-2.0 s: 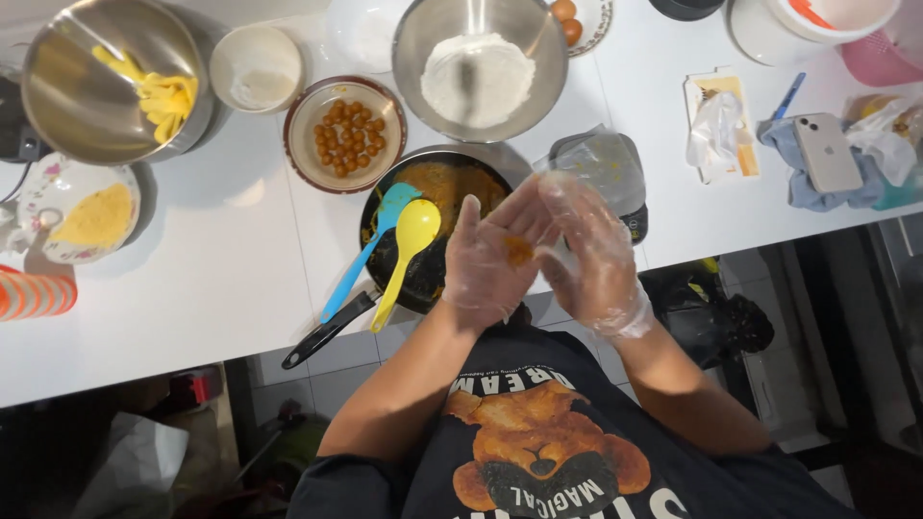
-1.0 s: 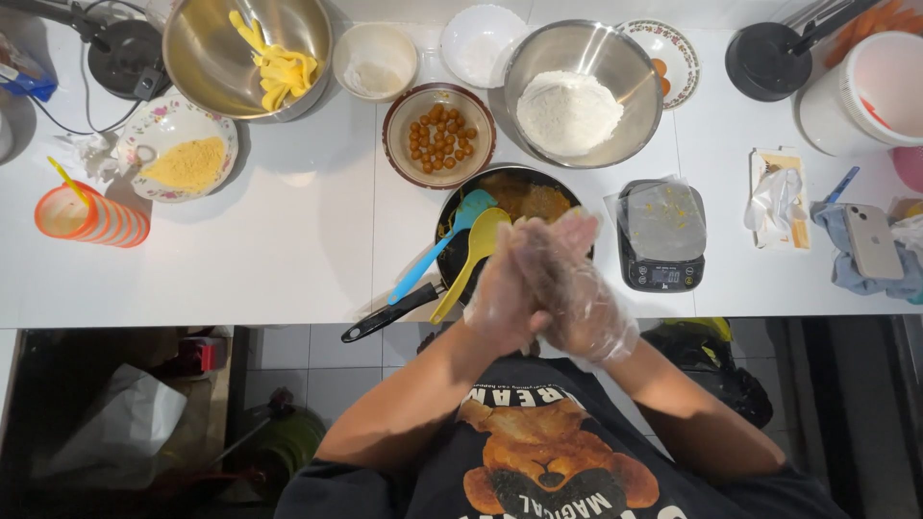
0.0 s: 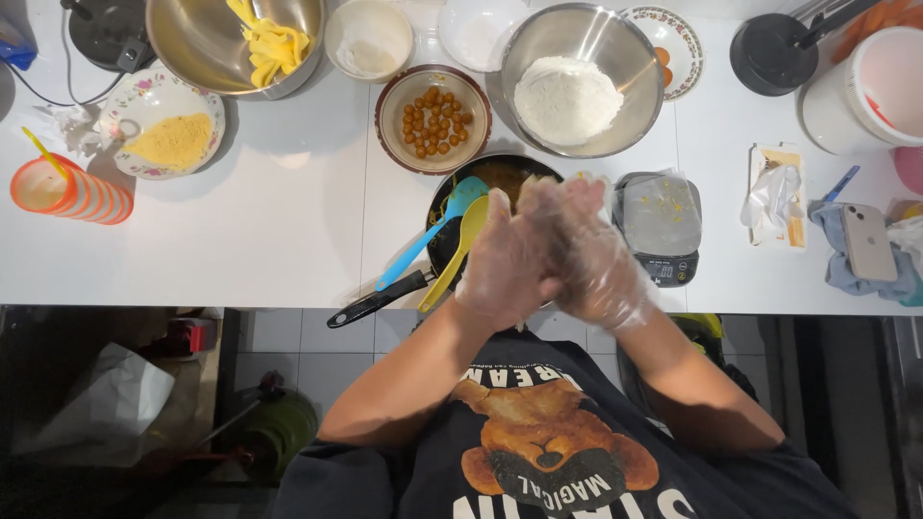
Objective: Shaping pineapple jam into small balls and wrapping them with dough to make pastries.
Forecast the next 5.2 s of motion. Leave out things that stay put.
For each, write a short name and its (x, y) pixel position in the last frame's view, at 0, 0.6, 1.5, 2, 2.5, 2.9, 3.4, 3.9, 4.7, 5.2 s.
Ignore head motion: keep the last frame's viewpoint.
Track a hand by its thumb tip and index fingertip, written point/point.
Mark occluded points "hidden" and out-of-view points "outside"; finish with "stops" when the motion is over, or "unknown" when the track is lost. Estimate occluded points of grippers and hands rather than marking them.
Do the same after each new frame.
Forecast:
small ball of pineapple jam: hidden hidden hidden hidden hidden hidden hidden hidden (515, 246) (581, 230)
left hand: (496, 206)/(597, 211) (501, 179)/(598, 176) (466, 166)/(541, 146) (440, 218)/(447, 161) (130, 302)/(165, 263) (141, 285)/(180, 254) (350, 313)/(337, 314) (347, 325)/(337, 328) (326, 318)/(303, 300) (537, 248)/(546, 218)
right hand: (537, 301)/(519, 196) (594, 208)/(603, 163) (657, 177)/(612, 137) (468, 191)/(461, 201) (436, 78)/(438, 82) (469, 68)/(455, 76) (513, 277)/(534, 242) (516, 270)/(530, 263) (523, 255)/(523, 234) (532, 239)/(534, 225)

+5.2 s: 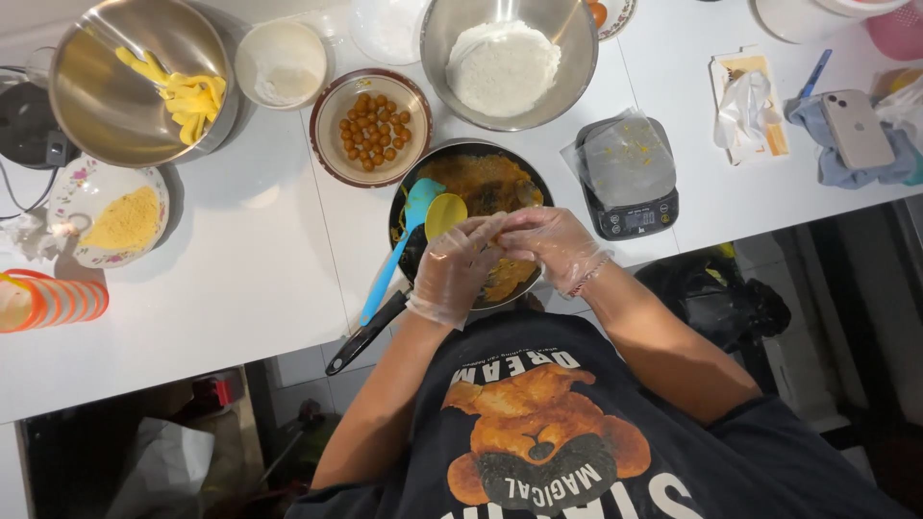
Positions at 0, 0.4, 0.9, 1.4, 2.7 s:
small ball of pineapple jam: (547, 213) (596, 186) (655, 154) (632, 155) (629, 158)
left hand: (503, 247)/(504, 215) (536, 239)/(537, 231) (487, 249)/(485, 240) (477, 262)/(482, 252) (483, 266)/(491, 231)
right hand: (497, 238)/(497, 222) (526, 236)/(523, 227) (659, 162)/(653, 139) (661, 142)/(663, 130) (630, 166)/(632, 162)

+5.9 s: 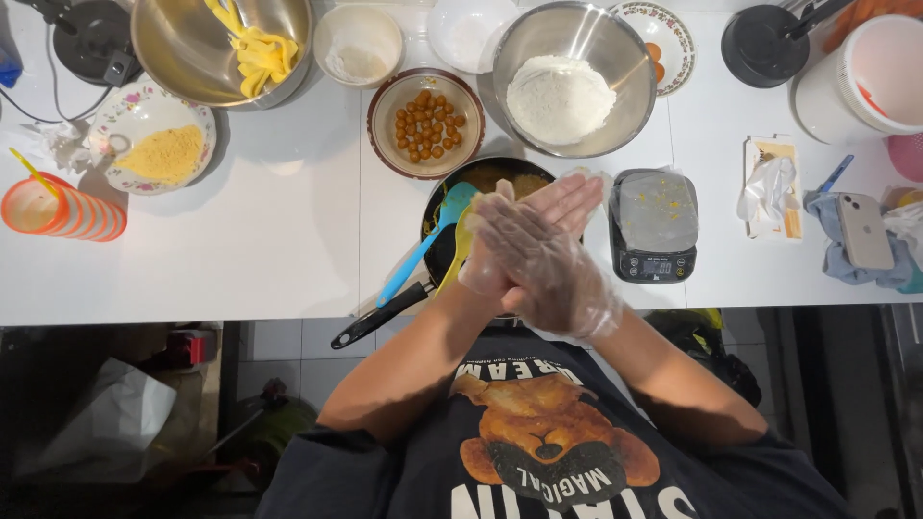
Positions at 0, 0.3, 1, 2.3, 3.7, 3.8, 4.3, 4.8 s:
small ball of pineapple jam: hidden hidden hidden hidden hidden hidden (518, 267) (548, 251)
left hand: (475, 200)/(543, 177) (476, 243)/(502, 196) (448, 210)/(492, 226) (270, 300)/(293, 297) (361, 362)/(345, 372) (362, 361)/(344, 372) (396, 318)/(379, 283) (557, 266)/(553, 252)
right hand: (527, 289)/(505, 206) (596, 242)/(602, 190) (492, 226)/(459, 220) (481, 139)/(484, 132) (513, 295)/(514, 287) (499, 294)/(498, 288) (523, 276)/(528, 258) (544, 266)/(549, 250)

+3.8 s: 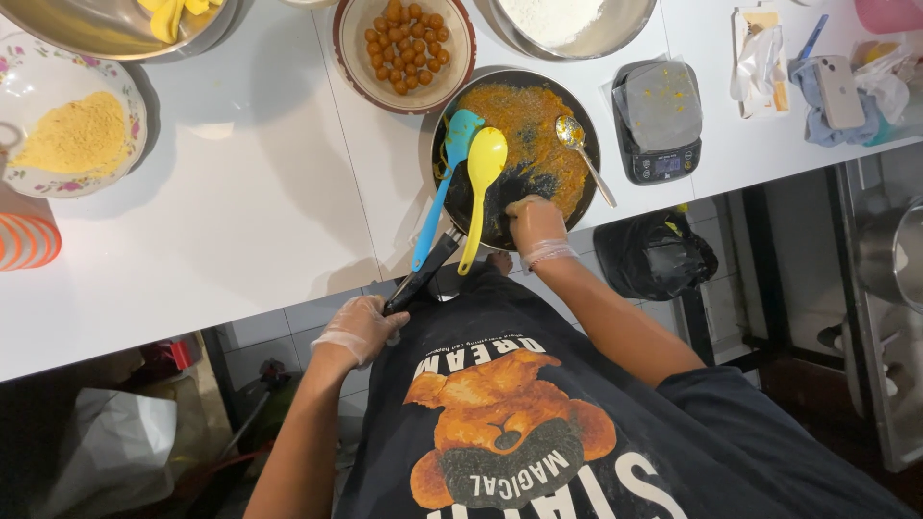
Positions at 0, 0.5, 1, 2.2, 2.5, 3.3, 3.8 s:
small ball of pineapple jam: hidden (557, 187) (589, 164) (689, 103) (697, 99) (686, 99) (749, 85)
clear plastic sheet: (659, 104) (659, 104) (659, 104) (659, 104) (659, 104) (659, 104) (697, 103)
left hand: (409, 321)/(391, 336) (446, 269)/(415, 236) (602, 178)/(597, 164) (537, 210)/(546, 204) (530, 209)/(535, 203) (548, 214)/(535, 186) (578, 158)/(572, 125)
right hand: (514, 220)/(512, 215) (562, 196)/(562, 176) (580, 181)/(583, 163) (687, 92)/(693, 76) (736, 78)/(741, 66) (680, 107)/(680, 100) (736, 96)/(728, 79)

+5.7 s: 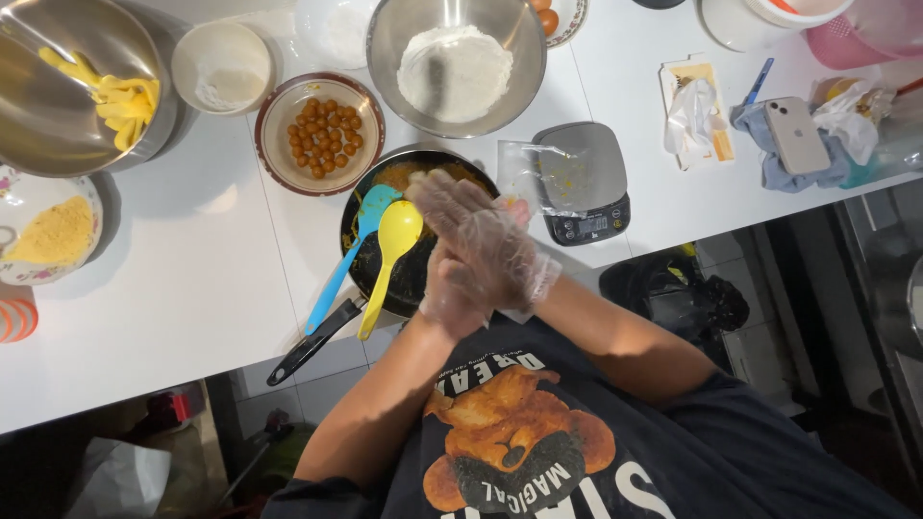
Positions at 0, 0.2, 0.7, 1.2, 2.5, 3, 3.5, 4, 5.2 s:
small ball of pineapple jam: hidden (452, 243) (449, 252) (377, 269) (273, 149) hidden hidden hidden hidden
clear plastic sheet: (542, 177) (532, 168) (550, 180) (589, 168) (581, 174) stops
left hand: (444, 272)/(428, 193) (420, 207)/(463, 182) (410, 221)/(456, 187) (338, 244)/(371, 207) (237, 136)/(243, 135) (214, 158)/(245, 154) (308, 378)/(298, 371) (301, 378)/(292, 379) (409, 240)/(447, 233)
right hand: (452, 274)/(437, 188) (557, 205)/(551, 184) (547, 207)/(537, 217) (597, 187)/(591, 196) (615, 282)/(607, 290) (586, 284)/(579, 280) (446, 302)/(465, 267) (457, 284)/(461, 287) (458, 259)/(452, 248)

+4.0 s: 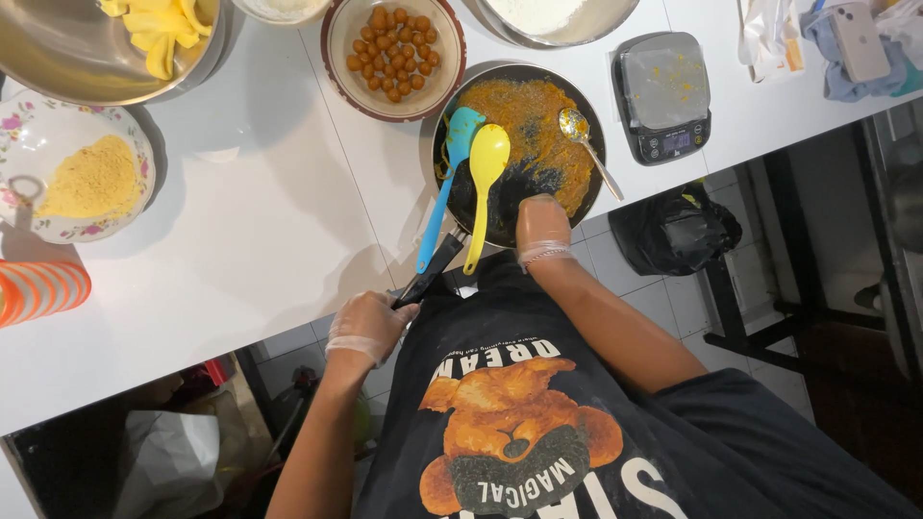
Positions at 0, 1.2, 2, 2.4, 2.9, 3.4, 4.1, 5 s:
small lump of pineapple jam: hidden (588, 164) (688, 78) (690, 80) (690, 80) (681, 80) (706, 61) (729, 61)
clear plastic sheet: (665, 87) (665, 87) (665, 87) (665, 87) (665, 87) (665, 87) (668, 88) (690, 90)
left hand: (418, 313)/(399, 317) (551, 153)/(574, 146) (561, 133)/(563, 119) (516, 145)/(528, 120) (527, 186)/(530, 107) (534, 198)/(574, 126) (694, 106)/(700, 98) (697, 82)/(690, 71)
right hand: (531, 213)/(533, 216) (604, 170)/(597, 158) (698, 75)/(686, 66) (854, 49)/(871, 30) (706, 86)/(698, 62) (694, 84)/(673, 90) (706, 72)/(708, 60) (749, 60)/(744, 48)

